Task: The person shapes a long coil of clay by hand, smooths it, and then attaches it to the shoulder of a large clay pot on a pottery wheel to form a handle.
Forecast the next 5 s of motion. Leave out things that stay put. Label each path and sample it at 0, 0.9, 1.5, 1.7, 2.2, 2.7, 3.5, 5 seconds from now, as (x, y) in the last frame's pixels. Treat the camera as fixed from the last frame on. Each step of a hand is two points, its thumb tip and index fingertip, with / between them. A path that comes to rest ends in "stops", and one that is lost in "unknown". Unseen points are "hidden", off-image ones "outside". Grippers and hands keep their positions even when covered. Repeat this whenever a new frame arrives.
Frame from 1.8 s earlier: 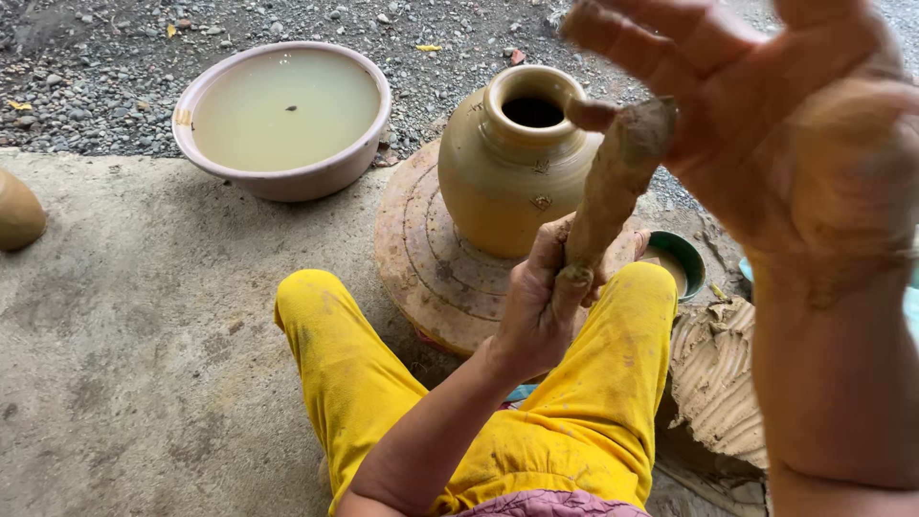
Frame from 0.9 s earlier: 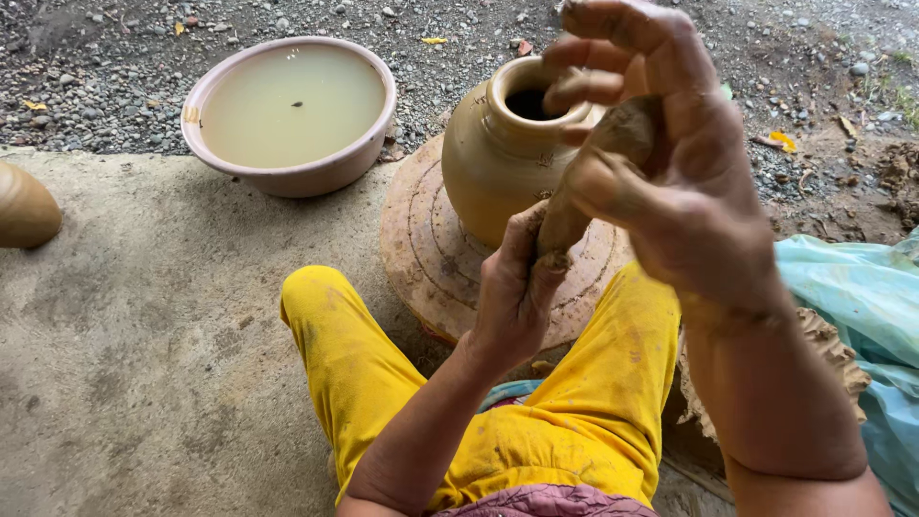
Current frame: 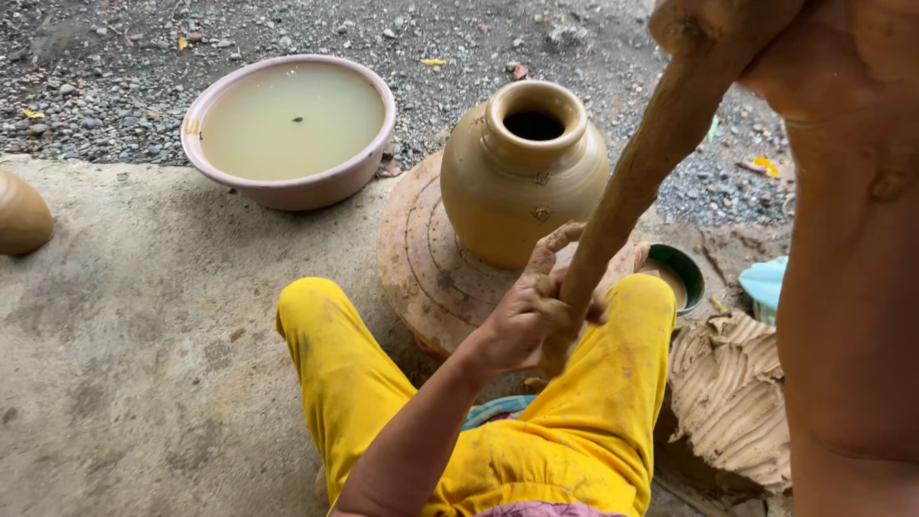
long clay coil: (639, 172) (668, 190) (674, 161) (628, 147) (606, 155) (688, 191) (622, 208) (542, 288)
short clay coil piece: hidden hidden hidden hidden hidden (510, 282) (556, 292) (516, 299)
left hand: (602, 318)/(601, 302) (582, 309)/(589, 305) (557, 306)/(567, 282) (499, 264)/(519, 253) (453, 251)/(482, 255) (526, 247)/(529, 210) (597, 256)/(617, 234) (533, 242)/(548, 236)
right hand: outside/(722, 24) outside/(742, 18) outside/(776, 24) outside/(756, 26) outside/(744, 50) (744, 26)/(741, 82) (647, 25)/(620, 37) (864, 50)/(788, 60)

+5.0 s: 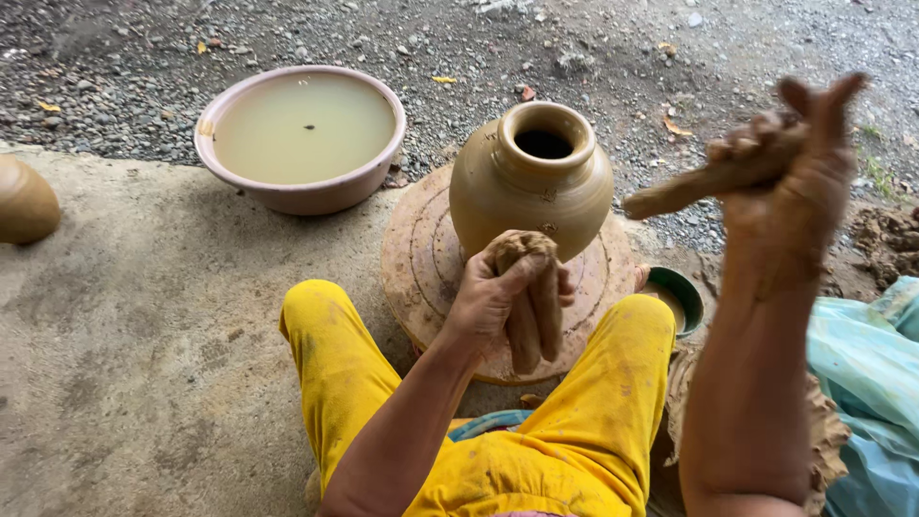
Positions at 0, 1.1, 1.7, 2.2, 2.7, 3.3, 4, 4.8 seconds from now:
long clay coil: (546, 299) (531, 300) (566, 299) (557, 325) (535, 317) (526, 311) (561, 312) (571, 312)
short clay coil piece: (520, 309) (509, 311) (476, 310) (474, 320) hidden hidden (493, 287) (493, 287)
left hand: (539, 253)/(554, 248) (467, 243)/(527, 247) (435, 270)/(458, 265) (453, 284)/(439, 284) (524, 280)/(502, 250) (501, 292)/(454, 214) (586, 348)/(537, 232) (593, 347)/(582, 256)
right hand: (859, 89)/(788, 94) (580, 248)/(595, 207) (576, 293)/(568, 280) (567, 328)/(553, 307) (527, 339)/(558, 305) (528, 351)/(530, 317) (555, 315)/(547, 299) (580, 297)/(569, 277)

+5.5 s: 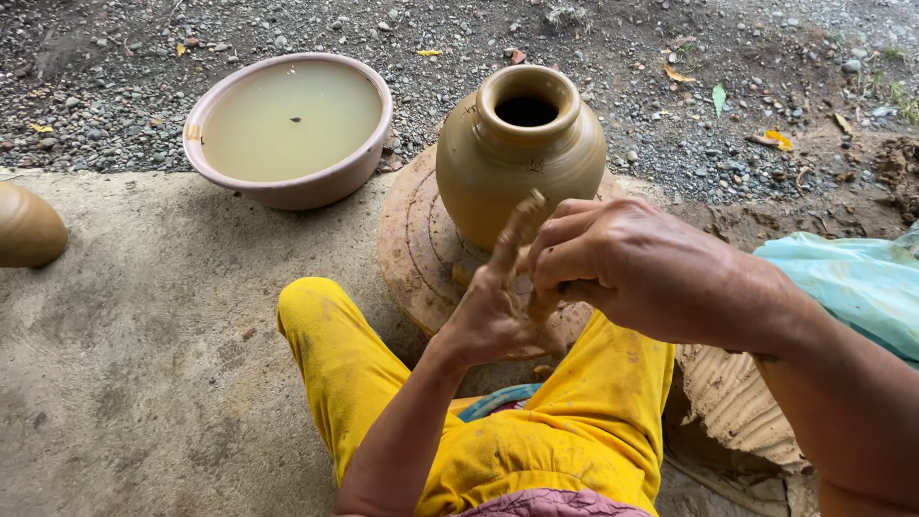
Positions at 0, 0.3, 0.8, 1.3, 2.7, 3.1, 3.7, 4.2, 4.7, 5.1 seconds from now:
long clay coil: (543, 299) (552, 305) (545, 292) (526, 267) (576, 243) (554, 272) (469, 303) (470, 308) stops
left hand: (574, 351)/(528, 199) (581, 346)/(532, 204) (576, 344)/(558, 287) (534, 268)/(534, 228) (571, 266)/(577, 218) (500, 275)/(533, 264) (449, 281)/(440, 263) (444, 293)/(439, 274) (444, 297)/(441, 282) (438, 297)/(425, 281)
right hand: (546, 296)/(540, 295) (542, 294)/(538, 287) (546, 269)/(536, 275) (585, 258)/(571, 185) (668, 293)/(671, 238) (584, 264)/(577, 230) (491, 325)/(496, 310) (492, 328)/(513, 308) (493, 325)/(507, 306) (496, 329)/(511, 317)

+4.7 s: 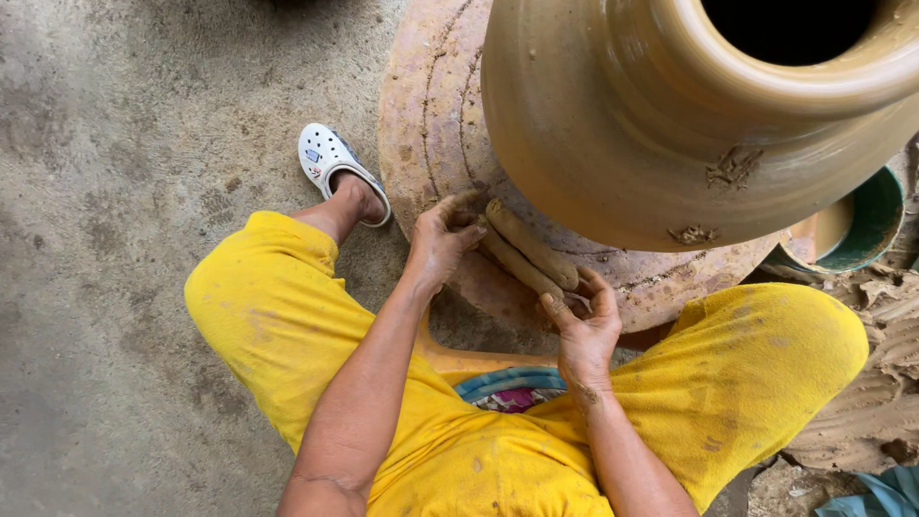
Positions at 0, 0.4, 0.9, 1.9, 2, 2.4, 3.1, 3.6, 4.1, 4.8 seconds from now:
long clay coil: (517, 264) (516, 273) (558, 372) outside outside (903, 187) (888, 182) (876, 153) (833, 128) (899, 155)
left hand: (483, 230)/(483, 199) (473, 246)/(458, 209) (484, 382)/(490, 338) (780, 157)/(781, 62) (795, 173)/(796, 83) (812, 164)/(803, 77) (796, 179)/(743, 95) (827, 196)/(889, 89) (818, 191)/(802, 101) (878, 220)/(866, 104)
right hand: (548, 297)/(577, 267) (551, 301)/(578, 287) (605, 390)/(622, 368) unknown

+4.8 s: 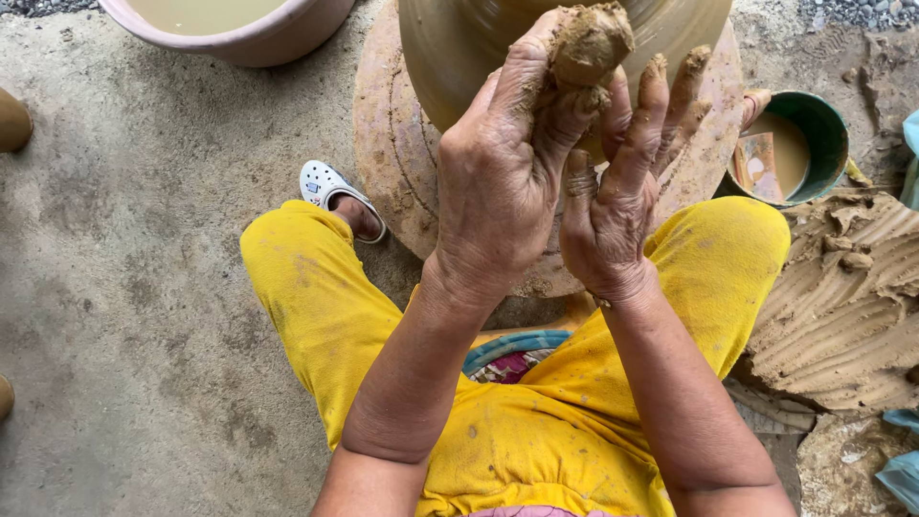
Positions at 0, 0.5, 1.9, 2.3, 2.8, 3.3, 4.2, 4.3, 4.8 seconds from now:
long clay coil: (589, 50) (580, 30) hidden hidden (578, 90) (573, 156) (559, 158) (560, 156) (552, 139)
left hand: (595, 94)/(560, 25) (571, 64)/outside (577, 70)/outside (566, 84)/(582, 6) (602, 126)/(574, 25) (587, 251)/(575, 223) (564, 234)/(545, 183) (567, 234)/(548, 182) (579, 227)/(549, 178)
right hand: (580, 150)/(659, 95) (571, 183)/(628, 122) (597, 199)/(561, 148) (592, 206)/(562, 132) (572, 247)/(595, 174) (560, 235)/(608, 134) (598, 208)/(587, 126) (592, 202)/(575, 120) (611, 198)/(604, 96)

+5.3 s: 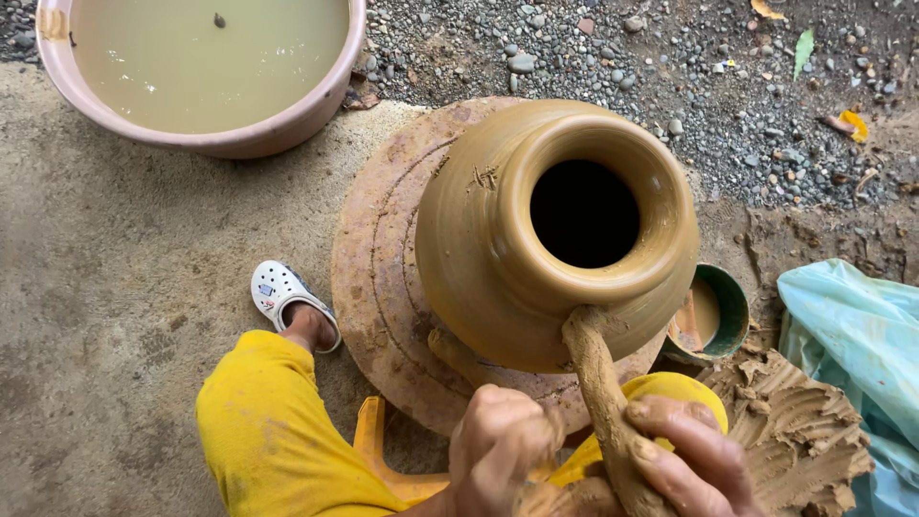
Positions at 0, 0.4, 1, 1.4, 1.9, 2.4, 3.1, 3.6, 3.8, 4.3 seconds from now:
long clay coil: (609, 409) (616, 417) (633, 420) (654, 417) (634, 434) (624, 365) (637, 326) (702, 294) (718, 289) (722, 267)
large clay pot: (557, 236) (557, 236) (557, 236) (557, 236) (557, 236) (557, 236) (582, 181) (565, 202) (558, 203) (544, 199)
round pottery wheel: (505, 271) (505, 271) (505, 271) (505, 271) (505, 271) (505, 271) (515, 239) (503, 249) (499, 247) (499, 239)
left hand: (600, 465)/(551, 419) (546, 431)/(566, 321) (601, 476)/(554, 339) (566, 396)/(554, 353) (597, 390)/(632, 369) (444, 304)/(417, 277) (389, 306)/(336, 312) (369, 275)/(317, 265) (376, 295)/(325, 291) (380, 307)/(334, 313)
right hand: (630, 486)/(652, 450) (626, 481)/(670, 447) (629, 475)/(681, 435) (650, 461)/(727, 441) outside/(703, 476) (576, 395)/(609, 394) (591, 359)/(628, 349) (660, 325)/(699, 313) (672, 323)/(734, 304) (680, 284)/(699, 265)

